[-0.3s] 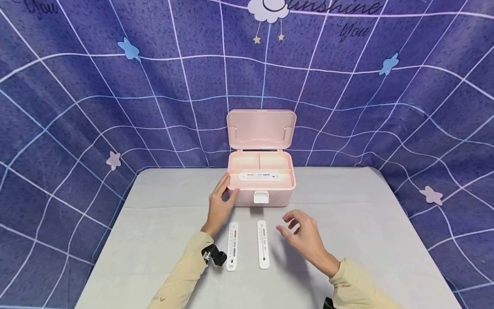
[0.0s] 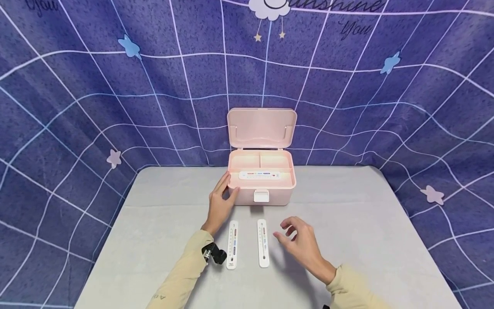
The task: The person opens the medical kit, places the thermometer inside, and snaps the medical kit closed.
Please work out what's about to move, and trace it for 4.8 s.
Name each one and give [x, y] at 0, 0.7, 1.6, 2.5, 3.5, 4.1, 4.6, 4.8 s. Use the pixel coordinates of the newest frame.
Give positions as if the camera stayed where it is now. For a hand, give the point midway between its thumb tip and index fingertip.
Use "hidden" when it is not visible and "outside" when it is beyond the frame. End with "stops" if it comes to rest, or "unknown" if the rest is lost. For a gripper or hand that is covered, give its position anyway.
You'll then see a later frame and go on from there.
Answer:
white thermometer: [263, 243] [263, 243] [263, 242] [261, 242] [264, 240] [267, 236] [269, 230] [269, 229]
right hand: [272, 231] [266, 244] [261, 257] [259, 257] [273, 252] [277, 246] [278, 241] [280, 239]

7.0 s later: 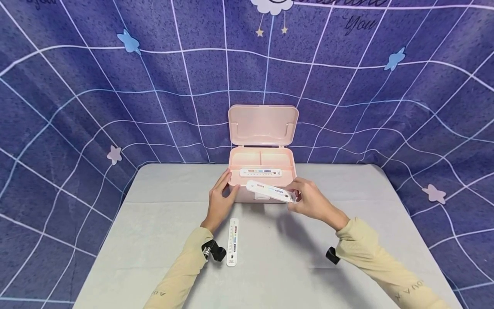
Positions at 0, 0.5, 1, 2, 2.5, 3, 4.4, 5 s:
white thermometer: [271, 191] [269, 187] [267, 181] [262, 176] [263, 177] [262, 178] stops
right hand: [282, 198] [281, 193] [280, 187] [275, 177] [273, 177] [273, 178] [274, 180] [274, 182]

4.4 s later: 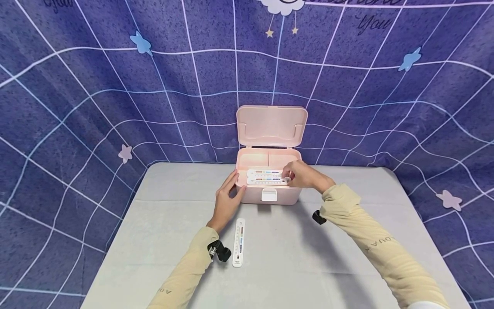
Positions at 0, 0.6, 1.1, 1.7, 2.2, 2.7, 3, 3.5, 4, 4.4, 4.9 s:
right hand: [282, 181] [281, 183] [281, 183] [280, 182] [284, 180] [285, 187] [283, 194] [282, 208] [274, 220] [265, 230] [255, 237]

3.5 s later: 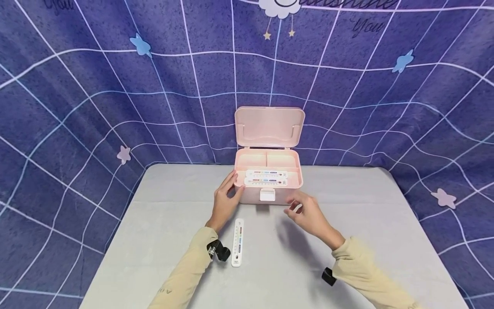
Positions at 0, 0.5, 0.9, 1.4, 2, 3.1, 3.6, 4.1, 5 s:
right hand: [280, 208] [272, 220] [263, 229] [253, 236] [246, 248] [234, 259] [230, 258] [236, 256] [253, 247]

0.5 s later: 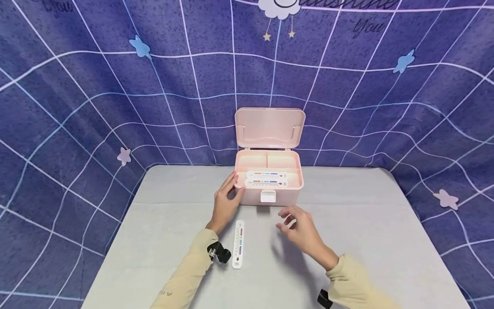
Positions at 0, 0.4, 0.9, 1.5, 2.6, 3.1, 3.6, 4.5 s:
right hand: [273, 221] [264, 230] [254, 238] [247, 249] [235, 261] [231, 260] [237, 258] [254, 249]

